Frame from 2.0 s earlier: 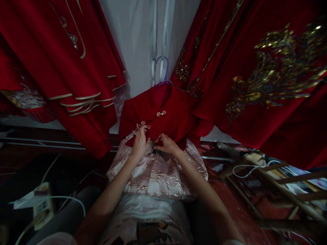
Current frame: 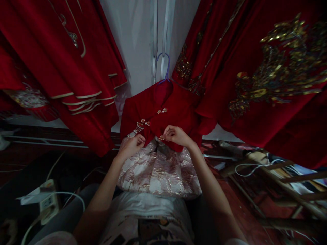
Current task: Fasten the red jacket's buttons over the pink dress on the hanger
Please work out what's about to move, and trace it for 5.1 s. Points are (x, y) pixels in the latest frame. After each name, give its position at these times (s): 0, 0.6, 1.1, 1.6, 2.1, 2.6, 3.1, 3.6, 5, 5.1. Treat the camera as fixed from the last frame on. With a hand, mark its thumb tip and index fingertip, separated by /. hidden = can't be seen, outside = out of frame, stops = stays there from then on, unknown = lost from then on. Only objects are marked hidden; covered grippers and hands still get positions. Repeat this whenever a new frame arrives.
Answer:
left hand: (144, 143)/(145, 141) (150, 141)/(151, 138) (150, 138)/(150, 138) (151, 139)/(150, 138) (150, 140)/(150, 138) (150, 140)/(150, 139) (150, 141)/(150, 139) (149, 142)/(150, 140) (150, 141)/(149, 136) (150, 141)/(149, 138)
right hand: (164, 138)/(164, 136) (153, 138)/(151, 135) (154, 137)/(151, 135) (153, 138)/(151, 136) (153, 138)/(151, 137) (153, 139)/(151, 137) (152, 138)/(152, 137) (152, 141)/(151, 139) (156, 132)/(155, 132) (156, 133)/(155, 132)

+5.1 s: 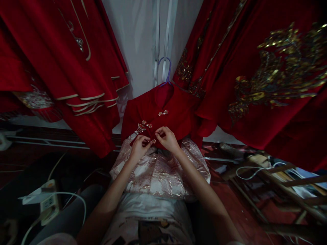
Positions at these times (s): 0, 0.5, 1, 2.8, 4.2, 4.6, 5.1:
right hand: (157, 135)/(156, 133) (154, 141)/(152, 139) (157, 140)/(155, 138) (165, 140)/(165, 139) (164, 139)/(163, 137) (164, 140)/(163, 137) (161, 138)/(163, 127)

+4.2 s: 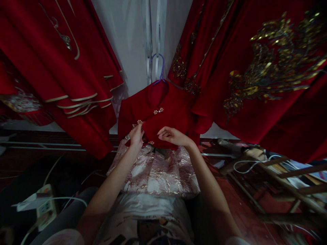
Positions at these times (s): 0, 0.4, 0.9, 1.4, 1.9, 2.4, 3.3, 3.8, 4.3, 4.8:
small red jacket: (158, 113) (159, 113) (158, 113) (163, 108) (163, 107) (164, 107) (164, 106) (164, 106) (163, 103) (163, 104)
left hand: (142, 123)/(142, 123) (143, 124)/(142, 124) (164, 126)/(164, 124) (157, 116)/(161, 107) (160, 115)/(162, 114) (162, 114)/(162, 112) (160, 114)/(161, 114) (162, 114)/(161, 111) (160, 120)/(158, 118) (158, 124)/(157, 125)
right hand: (160, 138)/(159, 135) (159, 139)/(159, 136) (157, 137)/(158, 126) (169, 124)/(166, 122) (176, 120)/(175, 122) (174, 121)/(171, 121) (172, 123)/(168, 122) (172, 123)/(170, 123) (182, 116)/(183, 120) (154, 116)/(162, 109)

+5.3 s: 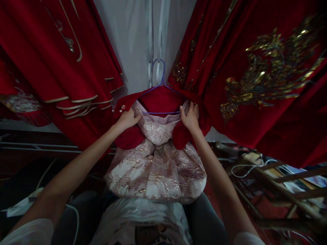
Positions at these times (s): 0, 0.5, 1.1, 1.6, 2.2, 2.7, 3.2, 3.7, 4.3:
small red jacket: (161, 102) (161, 102) (130, 137) stops
left hand: (142, 116)/(135, 108) (141, 106)/(135, 106) (135, 102)/(136, 102) (122, 111)/(122, 112) (160, 121)/(161, 123) (161, 128)/(160, 129) (161, 128)/(160, 129) (162, 128)/(162, 129) (131, 105)/(133, 106)
right hand: (181, 107)/(191, 102) (188, 96)/(194, 100) (195, 102)/(194, 101) (204, 111)/(203, 111) (190, 120)/(188, 120) (204, 115)/(202, 115) (202, 113)/(201, 113) (185, 103)/(184, 104) (183, 100)/(183, 104)

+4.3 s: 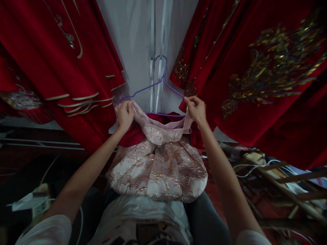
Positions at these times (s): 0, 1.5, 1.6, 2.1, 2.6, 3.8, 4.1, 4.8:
small red jacket: (133, 136) (133, 136) (133, 136) (133, 136) (133, 136) (129, 134) (129, 132) (125, 129)
left hand: (133, 103)/(135, 104) (115, 107)/(118, 108) (115, 107)/(118, 108) (118, 105)/(119, 106) (121, 101)/(122, 102) (136, 122)/(134, 115) (133, 121)/(131, 120) (119, 114)/(119, 114)
right hand: (186, 98)/(186, 102) (189, 96)/(189, 100) (189, 96)/(189, 100) (190, 95)/(191, 100) (191, 95)/(192, 99) (186, 96)/(185, 102) stops

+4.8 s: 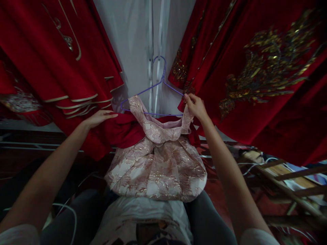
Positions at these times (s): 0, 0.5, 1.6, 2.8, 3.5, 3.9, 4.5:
small red jacket: (124, 130) (135, 120) (146, 108) (155, 103) (159, 110) (158, 112) (157, 113)
pink brocade dress: (158, 159) (157, 162) (153, 170) stops
left hand: (118, 115)/(118, 115) (150, 84)/(147, 87) (153, 100)/(151, 99) (153, 101)/(151, 100) (160, 111)/(161, 114) (160, 115)/(158, 110) (158, 116)/(157, 113)
right hand: (186, 95)/(185, 102) (184, 95)/(183, 105) (173, 96)/(178, 93) (154, 110)/(159, 113) (162, 113)/(167, 117) (163, 115)/(169, 119) (161, 118)/(162, 114)

